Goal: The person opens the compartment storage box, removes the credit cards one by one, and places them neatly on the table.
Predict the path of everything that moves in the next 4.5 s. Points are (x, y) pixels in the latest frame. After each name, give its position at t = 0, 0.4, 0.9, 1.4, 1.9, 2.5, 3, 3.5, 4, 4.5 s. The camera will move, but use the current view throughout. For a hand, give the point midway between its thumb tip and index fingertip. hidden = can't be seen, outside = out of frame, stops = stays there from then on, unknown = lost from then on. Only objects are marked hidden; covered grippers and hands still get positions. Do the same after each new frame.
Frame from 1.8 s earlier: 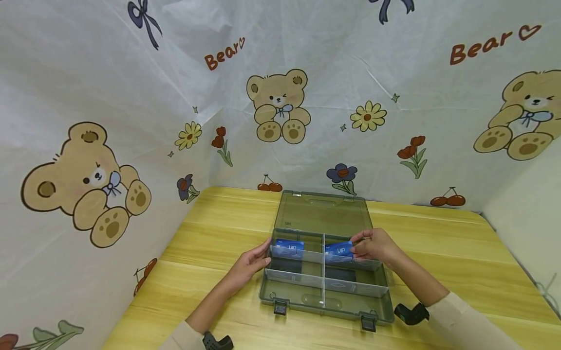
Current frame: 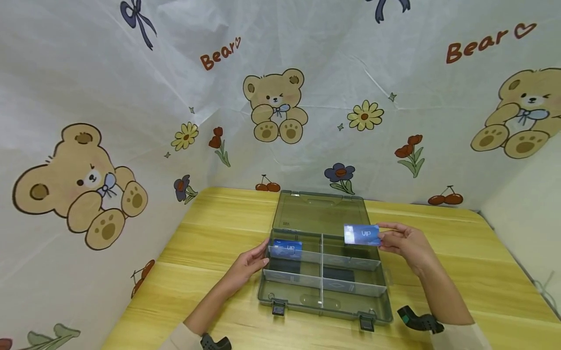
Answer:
blue credit card: (362, 235) (370, 232) (383, 228) (396, 224) (406, 227) (410, 235) (409, 241) stops
right hand: (382, 233) (389, 229) (404, 225) (417, 224) (426, 227) (429, 236) (428, 242) (427, 244) (434, 242) (438, 242)

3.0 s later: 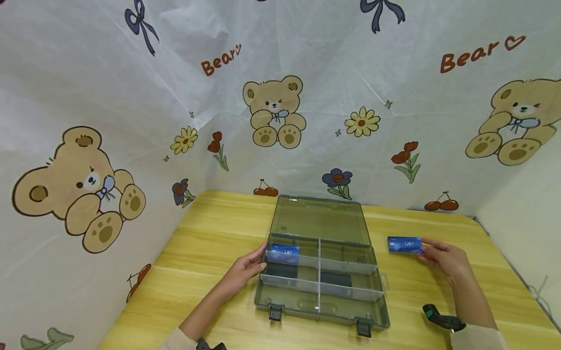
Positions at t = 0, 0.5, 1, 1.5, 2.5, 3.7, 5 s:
right hand: (424, 246) (423, 248) (430, 247) (434, 247) (433, 238) (402, 226) (363, 267)

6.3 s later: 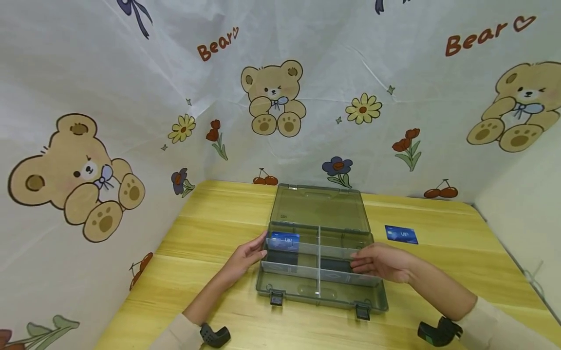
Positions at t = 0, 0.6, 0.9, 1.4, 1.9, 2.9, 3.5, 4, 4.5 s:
black credit card: (337, 270) (336, 268) (336, 268) (336, 265) (339, 263) (346, 257) (353, 247) (366, 231) (385, 219)
right hand: (355, 261) (355, 260) (354, 259) (353, 258) (354, 257) (363, 248) (371, 239) (386, 227) (406, 215)

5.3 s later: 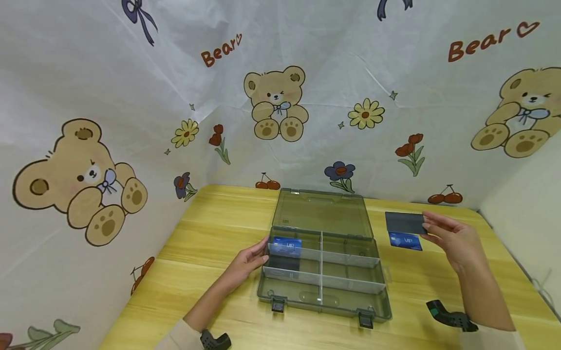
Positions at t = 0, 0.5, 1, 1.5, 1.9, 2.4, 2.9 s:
black credit card: (406, 224) (416, 224) (421, 226) (432, 231) (439, 237) (442, 241) (441, 243)
right hand: (428, 217) (439, 219) (445, 223) (454, 229) (462, 234) (463, 238) (463, 242)

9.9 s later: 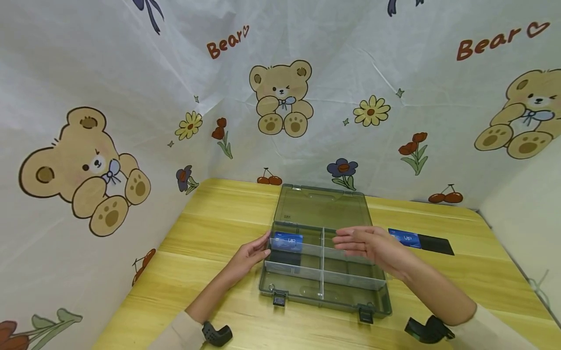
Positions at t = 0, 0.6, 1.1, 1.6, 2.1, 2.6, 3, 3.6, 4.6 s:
right hand: (346, 231) (330, 234) (322, 237) (313, 243) (309, 245) (305, 246) (302, 250) (298, 249) (294, 248)

